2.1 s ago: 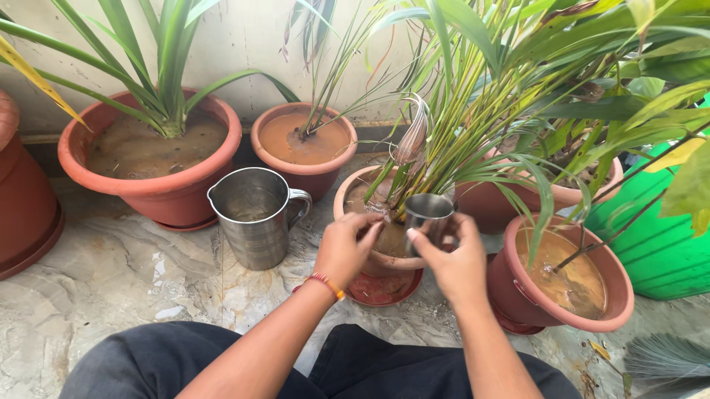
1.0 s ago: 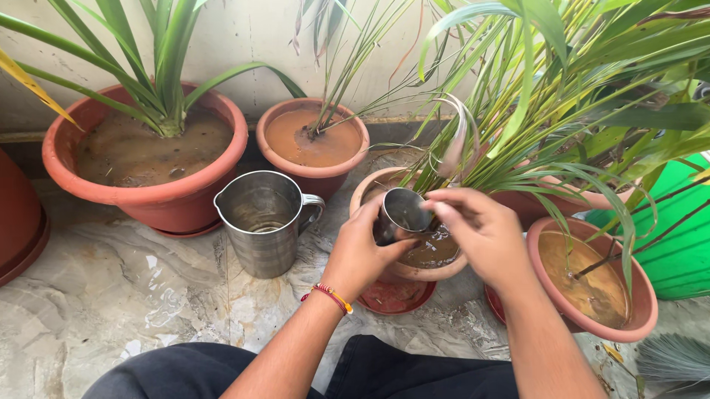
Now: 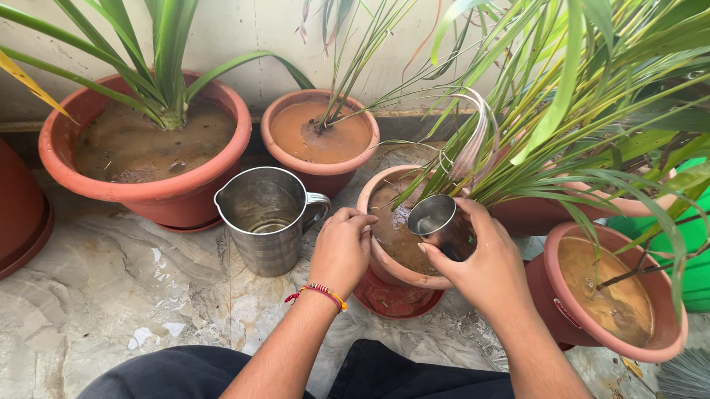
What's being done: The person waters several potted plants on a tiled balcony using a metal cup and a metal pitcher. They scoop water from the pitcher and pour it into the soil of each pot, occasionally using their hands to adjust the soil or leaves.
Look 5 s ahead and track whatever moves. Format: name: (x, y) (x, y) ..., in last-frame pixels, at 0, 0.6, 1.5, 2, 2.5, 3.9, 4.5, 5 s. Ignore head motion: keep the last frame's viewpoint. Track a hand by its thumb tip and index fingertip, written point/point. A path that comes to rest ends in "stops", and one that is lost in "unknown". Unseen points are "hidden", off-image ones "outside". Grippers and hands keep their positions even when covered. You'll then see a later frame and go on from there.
small steel cup: (442, 225) (431, 225) (429, 225) (440, 224) (479, 235) (479, 242) (365, 229) (277, 218)
steel pitcher with handle: (265, 221) (265, 221) (265, 221) (265, 221) (265, 221) (265, 221) (265, 221) (286, 223)
left hand: (366, 231)/(374, 222) (364, 233)/(377, 222) (363, 235)/(379, 224) (364, 230)/(375, 222) (375, 231)/(380, 225) (360, 229)/(373, 213) (220, 202)/(176, 194) (252, 234)/(246, 193)
right hand: (426, 249)/(458, 200) (418, 247)/(445, 196) (416, 246)/(441, 196) (429, 249)/(459, 201) (469, 262)/(487, 208) (468, 265)/(479, 218) (370, 256)/(371, 255) (290, 243)/(288, 232)

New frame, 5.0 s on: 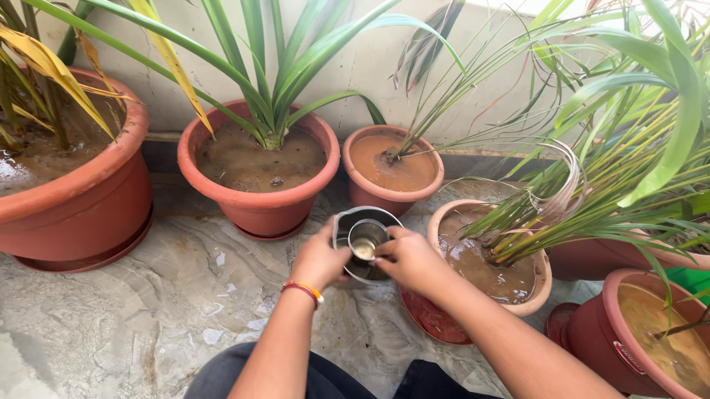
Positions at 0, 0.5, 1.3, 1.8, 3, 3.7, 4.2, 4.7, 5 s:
small steel cup: (367, 241) (364, 241) (359, 242) (496, 267) (640, 277) (662, 271) (656, 261) stops
steel pitcher with handle: (367, 246) (387, 290) (375, 255) (358, 256) stops
left hand: (346, 253)/(339, 216) (353, 273)/(374, 238) (349, 252)/(350, 220) (331, 241)/(324, 217) (557, 270)/(557, 244) (578, 247)/(566, 238) (570, 245)/(565, 243) (568, 251)/(563, 243) (564, 250)/(560, 246)
right hand: (378, 265)/(376, 254) (357, 273)/(352, 266) (363, 269)/(371, 259) (503, 289)/(523, 283) (625, 289)/(670, 252) (636, 276)/(698, 247) (628, 266)/(691, 232) (628, 260)/(692, 230) (623, 259)/(692, 226)

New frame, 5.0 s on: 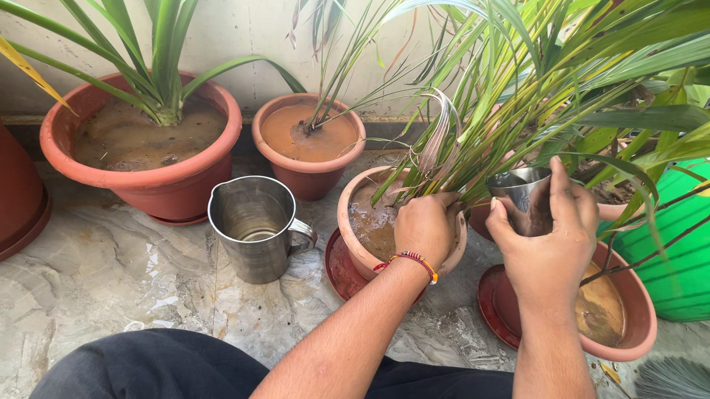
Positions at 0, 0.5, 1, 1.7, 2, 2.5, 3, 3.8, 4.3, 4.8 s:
small steel cup: (524, 199) (525, 208) (530, 221) (502, 212) (494, 208) (495, 204) (500, 194) (497, 187) (497, 203) (505, 218)
left hand: (457, 203)/(457, 200) (435, 216)/(445, 200) (383, 202)/(386, 189) (419, 215)/(421, 194) (420, 211)/(420, 203) (421, 210)/(419, 205) (421, 212)/(420, 204) (420, 212)/(419, 204) (416, 214)/(420, 200) (420, 215)/(415, 206)
right hand: (499, 206)/(556, 163) (510, 214)/(553, 175) (521, 234)/(553, 187) (479, 227)/(530, 175) (470, 220)/(520, 171) (471, 212)/(520, 165) (470, 201)/(528, 163) (465, 193)/(525, 152) (481, 210)/(527, 169) (491, 225)/(522, 184)

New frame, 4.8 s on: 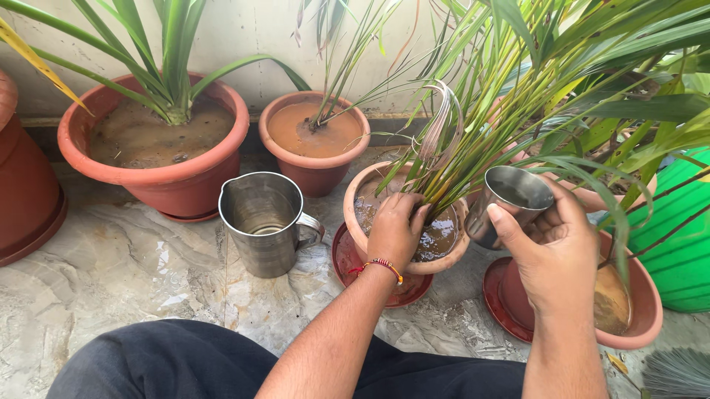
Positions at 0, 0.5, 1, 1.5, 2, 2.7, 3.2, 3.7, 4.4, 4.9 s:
small steel cup: (509, 206) (513, 204) (503, 204) (507, 203) (512, 198) (512, 192) (510, 190) (506, 196) (474, 204) (483, 201)
right hand: (495, 213)/(525, 174) (491, 216)/(530, 165) (479, 221)/(526, 162) (481, 216)/(540, 179) (484, 208)/(541, 174) (482, 199)/(538, 166) (480, 197)/(535, 168) (483, 202)/(534, 174) (453, 220)/(495, 179) (458, 214)/(506, 174)

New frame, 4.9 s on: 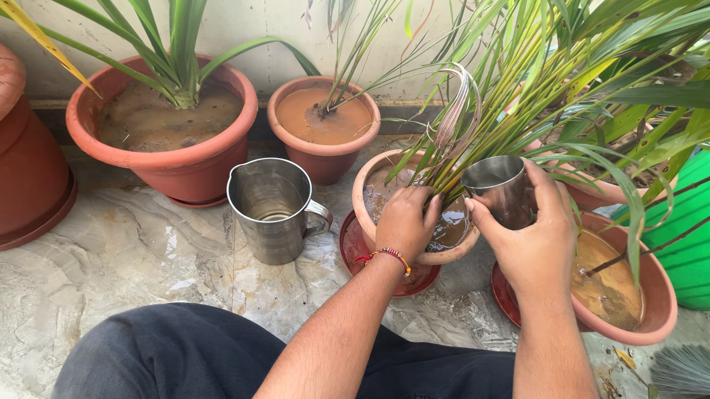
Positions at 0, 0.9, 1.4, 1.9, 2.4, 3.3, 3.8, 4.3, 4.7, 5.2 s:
small steel cup: (499, 191) (500, 185) (499, 185) (501, 185) (513, 187) (538, 188) (534, 184) (531, 180) (529, 179) (525, 187)
right hand: (472, 203)/(526, 162) (472, 198)/(526, 164) (472, 197)/(524, 162) (472, 196)/(526, 161) (488, 196)/(542, 164) (507, 195)/(566, 162) (503, 191)/(563, 163) (499, 188)/(556, 161) (497, 187)/(552, 160) (504, 194)/(548, 160)

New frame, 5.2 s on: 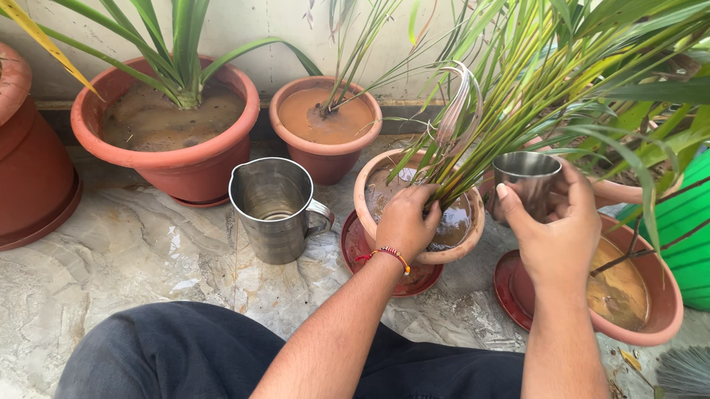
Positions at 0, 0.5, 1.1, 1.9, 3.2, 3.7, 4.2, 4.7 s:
small steel cup: (524, 185) (466, 199) (359, 233) (337, 263) (317, 267) stops
left hand: (437, 203)/(438, 188) (365, 241)/(373, 221) (372, 257)/(348, 212) (330, 274)/(320, 251) (368, 249)/(358, 213) stops
right hand: (503, 193)/(547, 159) (448, 218)/(478, 179) (405, 227)/(400, 208) (394, 219)/(393, 206) (441, 225)/(433, 205) (398, 215)/(392, 202) (399, 217)/(387, 213) (394, 205)/(383, 201)

